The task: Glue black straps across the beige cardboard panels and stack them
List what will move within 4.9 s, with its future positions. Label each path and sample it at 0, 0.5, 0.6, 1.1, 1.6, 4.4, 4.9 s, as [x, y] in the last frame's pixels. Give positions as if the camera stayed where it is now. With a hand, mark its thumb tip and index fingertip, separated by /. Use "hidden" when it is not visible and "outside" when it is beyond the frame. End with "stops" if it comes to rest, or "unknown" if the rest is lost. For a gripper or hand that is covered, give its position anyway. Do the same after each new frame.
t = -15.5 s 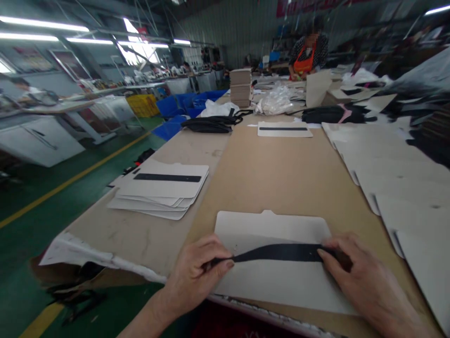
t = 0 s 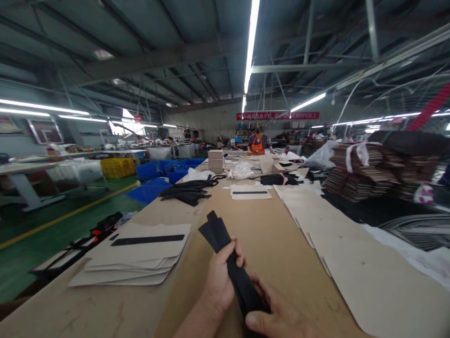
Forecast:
bunch of black straps: [232, 263] [224, 252] [224, 247] [226, 273] [242, 274] [225, 289] [232, 304]
left hand: [237, 241]/[237, 241] [229, 242]/[227, 244] [231, 244]/[230, 245] [213, 236]/[212, 236] [229, 231]/[228, 234] [231, 280]/[240, 299] [249, 303]/[253, 325]

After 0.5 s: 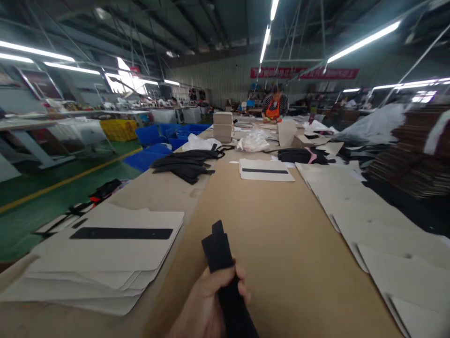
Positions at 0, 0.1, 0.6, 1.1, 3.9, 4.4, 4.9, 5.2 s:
bunch of black straps: [228, 286] [228, 274] [229, 326] outside outside outside outside outside
left hand: [237, 270]/[234, 266] [241, 274]/[238, 267] [211, 249]/[209, 256] outside outside outside outside outside

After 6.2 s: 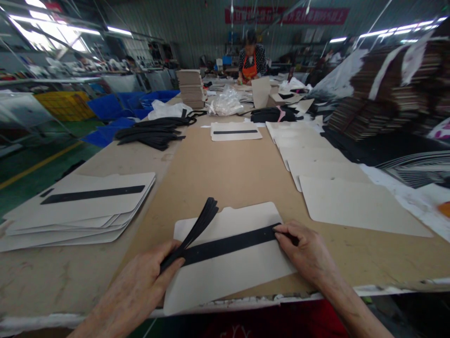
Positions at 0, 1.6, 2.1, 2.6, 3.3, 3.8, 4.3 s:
bunch of black straps: [183, 248] [179, 281] [178, 264] [181, 264] [188, 300] [187, 249] [185, 193]
beige cardboard panel: [229, 253] [229, 253] [229, 253] [229, 253] [229, 253] [232, 228] [239, 187]
black strap: [231, 244] [212, 266] [214, 258] [219, 255] [223, 249] hidden hidden
left hand: [184, 255]/[185, 250] [177, 290]/[184, 288] [181, 269]/[184, 268] [181, 268]/[183, 268] [173, 307]/[203, 265] unknown

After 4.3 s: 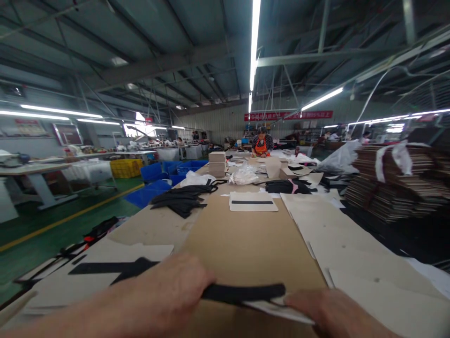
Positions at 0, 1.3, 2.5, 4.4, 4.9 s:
bunch of black straps: [207, 291] [231, 212] outside hidden outside
beige cardboard panel: [264, 305] [250, 202] [252, 205] stops
beige cardboard panel: [390, 302] [390, 302] outside outside outside
left hand: [194, 281]/[210, 291] [230, 214]/[236, 208] outside unknown
right hand: [298, 308]/[282, 310] [272, 212]/[267, 205] outside outside outside

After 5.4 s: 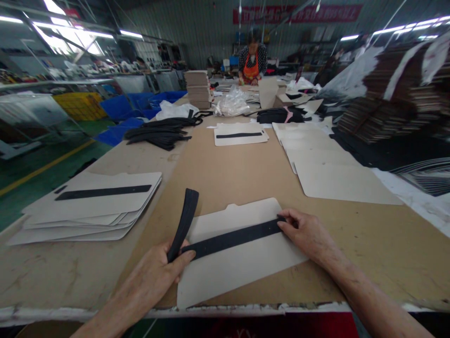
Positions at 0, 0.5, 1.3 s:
bunch of black straps: [175, 248] [178, 281] [185, 249]
black strap: [233, 238] [242, 243] [241, 240]
left hand: [195, 248]/[189, 256] [190, 271]/[191, 279] [190, 256]/[189, 256]
right hand: [281, 222]/[277, 218] [280, 226]/[278, 227] [280, 228]/[279, 227]

